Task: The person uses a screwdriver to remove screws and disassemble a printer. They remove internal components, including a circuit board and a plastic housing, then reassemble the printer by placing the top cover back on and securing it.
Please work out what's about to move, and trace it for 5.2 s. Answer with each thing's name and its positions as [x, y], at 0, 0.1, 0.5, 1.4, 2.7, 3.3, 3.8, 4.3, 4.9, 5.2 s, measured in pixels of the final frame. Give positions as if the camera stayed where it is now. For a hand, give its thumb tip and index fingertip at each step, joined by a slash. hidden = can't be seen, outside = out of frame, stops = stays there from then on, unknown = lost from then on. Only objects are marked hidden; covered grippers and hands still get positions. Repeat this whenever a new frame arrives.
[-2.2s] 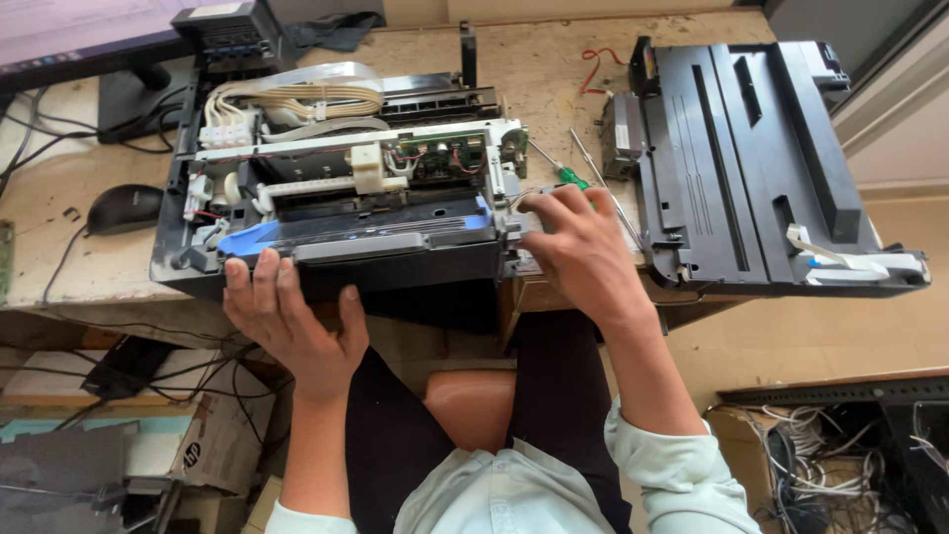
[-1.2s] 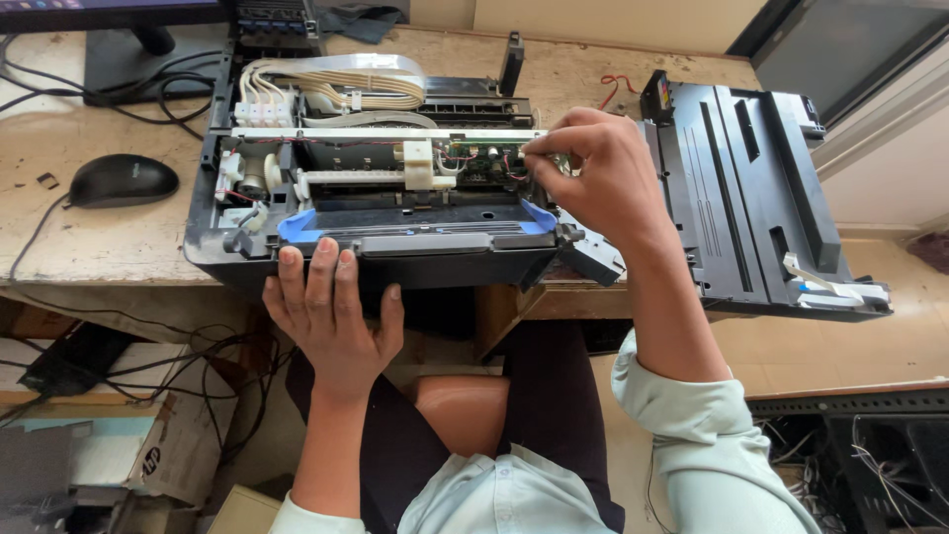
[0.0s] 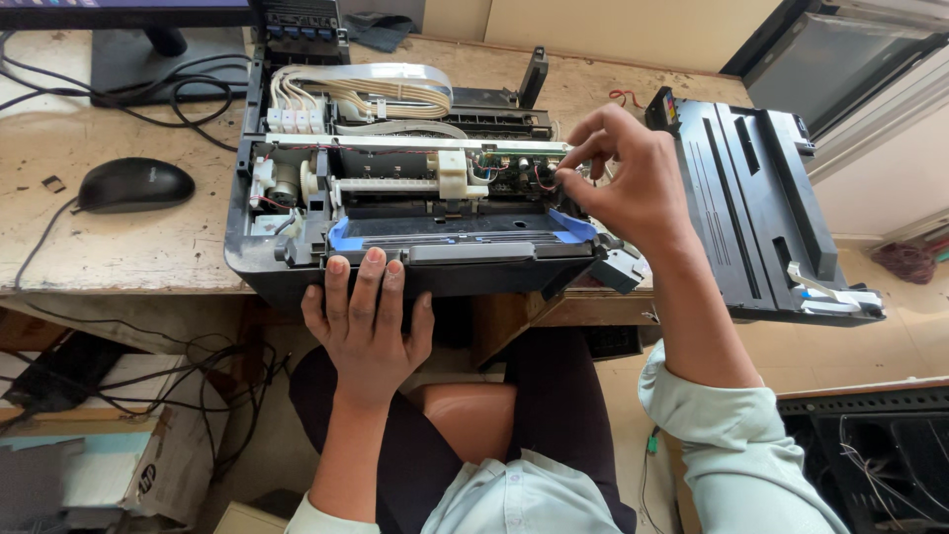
right hand: [562, 170]/[572, 144] [562, 176]/[580, 140] [555, 173]/[574, 139] [559, 170]/[567, 137] [553, 168]/[558, 127] [554, 169]/[551, 125] [552, 172]/[558, 131] [557, 172]/[560, 131] [567, 170]/[581, 135] [571, 174]/[587, 138]

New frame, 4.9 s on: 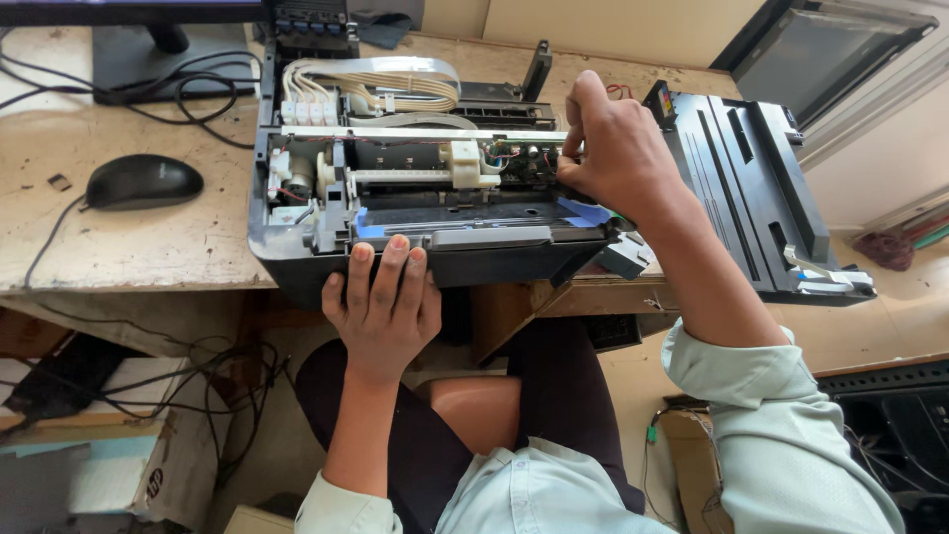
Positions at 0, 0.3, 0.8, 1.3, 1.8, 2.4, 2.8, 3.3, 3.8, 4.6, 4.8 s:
open black printer body: [430, 169] [430, 170] [429, 169] [434, 172] [456, 181] [459, 159] [454, 172] [458, 172] [486, 163] [479, 161] [480, 173]
grey power supply module with cable: [624, 257] [627, 259] [626, 256] [626, 247] [626, 247] [626, 247] [626, 247] [626, 247] [620, 236] [625, 251] [623, 257]
left hand: [422, 270]/[417, 246] [428, 276]/[418, 251] [427, 276]/[420, 250] [426, 275]/[418, 252] [435, 286]/[403, 262] [436, 274]/[397, 243] [432, 286]/[396, 253] [433, 283]/[400, 257] [550, 291]/[514, 241] [593, 275]/[553, 254] [586, 318]/[549, 288]
right hand: [566, 154]/[580, 119] [570, 158]/[585, 122] [559, 166]/[562, 115] [561, 161]/[555, 134] outside/[829, 280] outside/[822, 404] outside/[852, 393] [895, 425]/[893, 320] [617, 253]/[642, 215] [612, 265]/[641, 234] [606, 272]/[631, 243]

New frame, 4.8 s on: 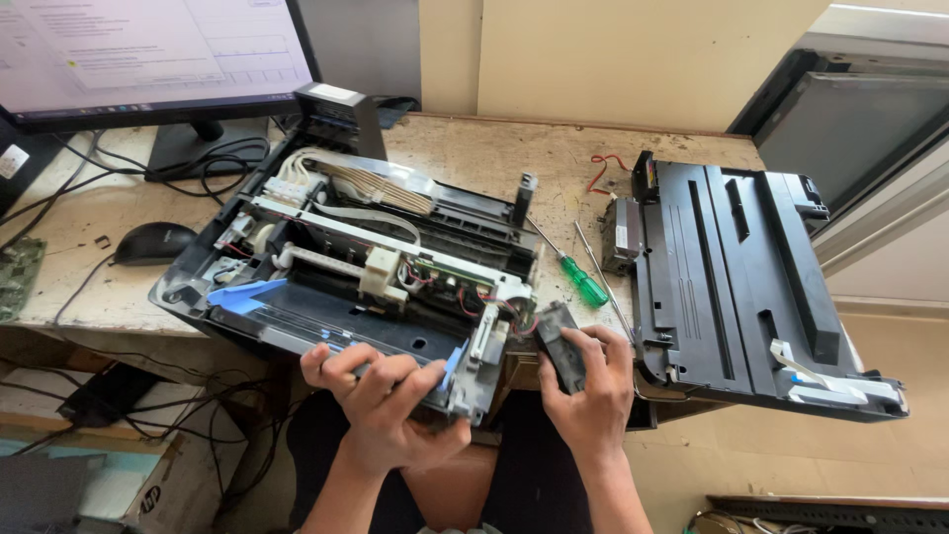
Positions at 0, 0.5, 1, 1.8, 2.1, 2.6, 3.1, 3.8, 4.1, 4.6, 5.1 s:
open black printer body: [371, 260] [398, 253] [397, 234] [383, 227] [381, 225] [413, 218] [407, 213] [367, 202] [381, 219] stops
grey power supply module with cable: [562, 344] [562, 381] [507, 407] [427, 423] [339, 401] [264, 273] [248, 215] [270, 291] [256, 289] stops
black printer top cover: [744, 285] [744, 285] [744, 285] [744, 285] [744, 285] [744, 285] [744, 285] [744, 285] [744, 285] [744, 285] [766, 301]
left hand: [472, 414]/[440, 377] [442, 424]/[424, 370] [436, 455]/[413, 421] [434, 422]/[400, 389] [356, 403]/[328, 364] [266, 298]/[257, 249] [254, 236]/[246, 207] [249, 305]/[258, 270] [232, 314]/[262, 274] [196, 300]/[180, 272] [218, 324]/[211, 316]
right hand: [546, 358]/[567, 331] [547, 385]/[562, 373] [498, 427]/[516, 425] [564, 232]/[568, 202] [551, 262]/[555, 240] [497, 311]/[509, 292] [432, 307]/[450, 305] [407, 305]/[426, 312] [436, 344]/[459, 326] [821, 415]/[797, 392] [786, 404]/[791, 392]

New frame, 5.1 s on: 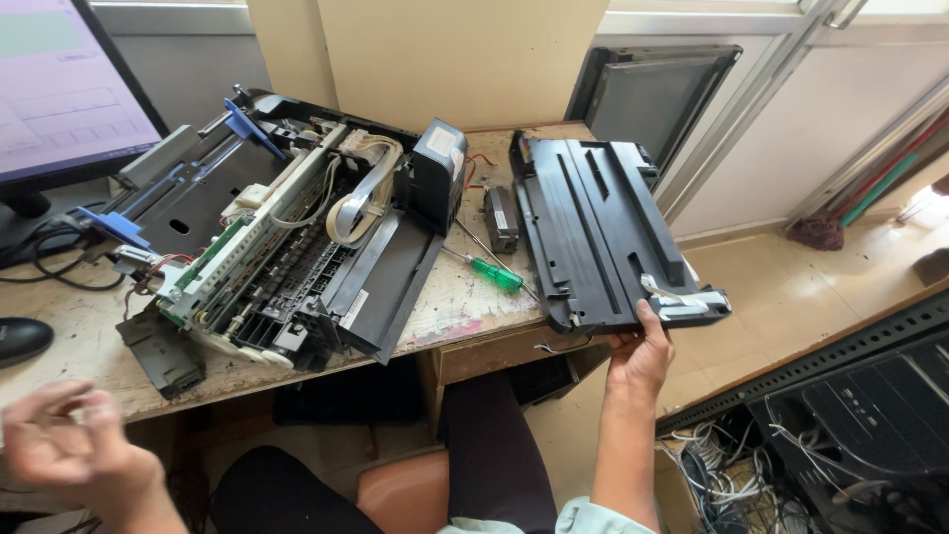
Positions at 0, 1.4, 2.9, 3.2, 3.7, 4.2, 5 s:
black printer top cover: [608, 230] [251, 73] [137, 3] [144, 19] [142, 32] [126, 19] [116, 50]
left hand: [95, 402]/[83, 395] [113, 230]/[89, 244] outside outside outside outside outside
right hand: [643, 303]/[644, 295] [555, 177]/[613, 53] outside [266, 11]/outside [258, 4]/outside outside outside

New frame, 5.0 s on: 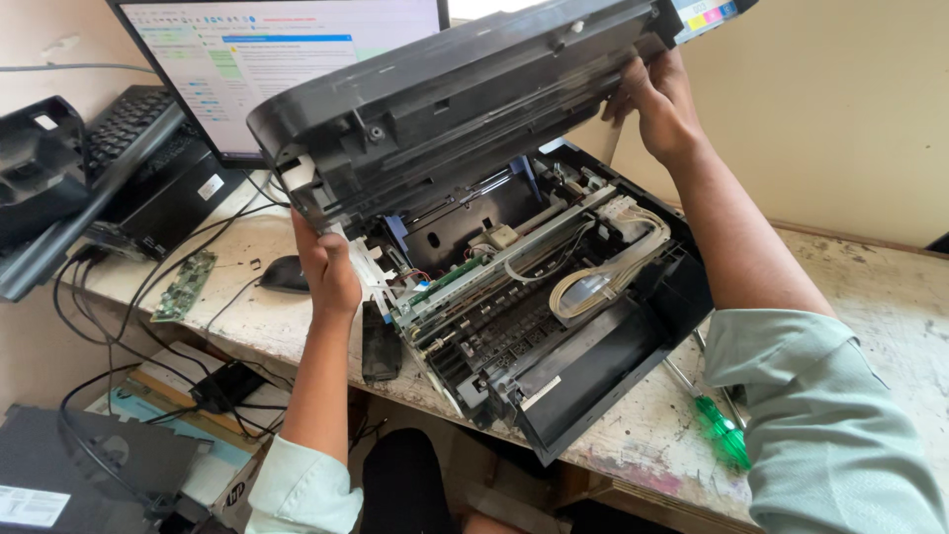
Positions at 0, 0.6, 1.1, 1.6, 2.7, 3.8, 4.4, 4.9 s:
black printer top cover: [489, 111] [526, 124] [514, 146] [511, 166] [509, 176] [530, 178] [520, 185] [521, 181]
thin metal rod: [712, 371] [712, 371] [712, 371] [745, 368] [753, 195] [712, 196] [703, 203] [709, 207]
left hand: [331, 238]/[309, 190] [335, 260]/[330, 206] [356, 262]/[345, 210] [365, 273]/[366, 228] [369, 270]/[366, 228] [377, 271]/[365, 216] [381, 273]/[363, 216] [345, 276]/[354, 216]
right hand: [632, 62]/[627, 44] [641, 86]/[638, 58] [759, 150]/[771, 149] [768, 366]/[762, 363] [770, 170]/[761, 168] [724, 145]/[721, 145] [699, 160]/[717, 164] [719, 162]/[719, 168]

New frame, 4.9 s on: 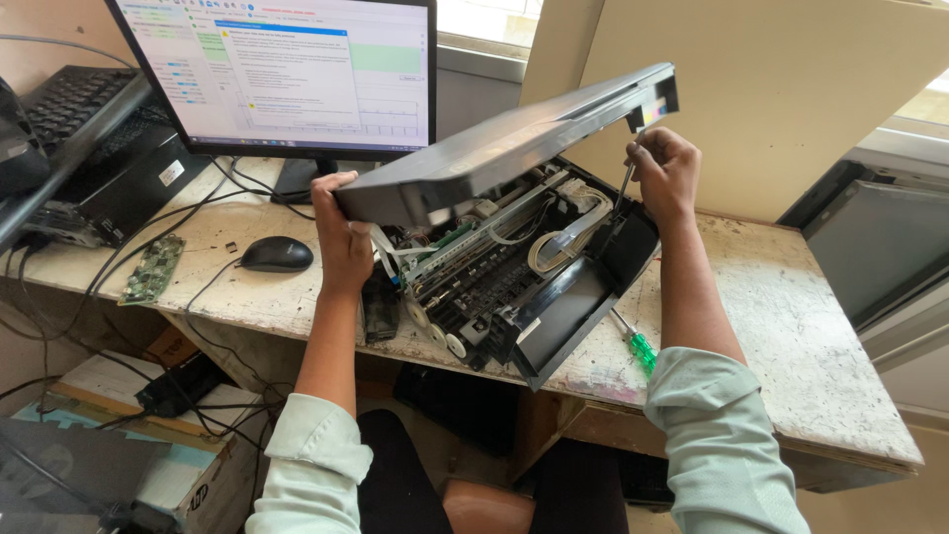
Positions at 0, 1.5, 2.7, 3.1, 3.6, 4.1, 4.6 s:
thin metal rod: [627, 175] [625, 165] [621, 163] [616, 163] [623, 166] [622, 146] [622, 146]
left hand: [360, 223]/[352, 179] [388, 212]/[356, 179] [385, 219]/[354, 177] [377, 215]/[348, 178] [367, 213]/[346, 177] [365, 212]/[345, 174] [369, 204]/[340, 171]
right hand: [630, 144]/[630, 149] [627, 142]/[620, 138] [627, 140]/[636, 141] [614, 150]/[619, 141] [623, 144]/[620, 149] [600, 145]/[603, 155] [438, 238]/[424, 231]

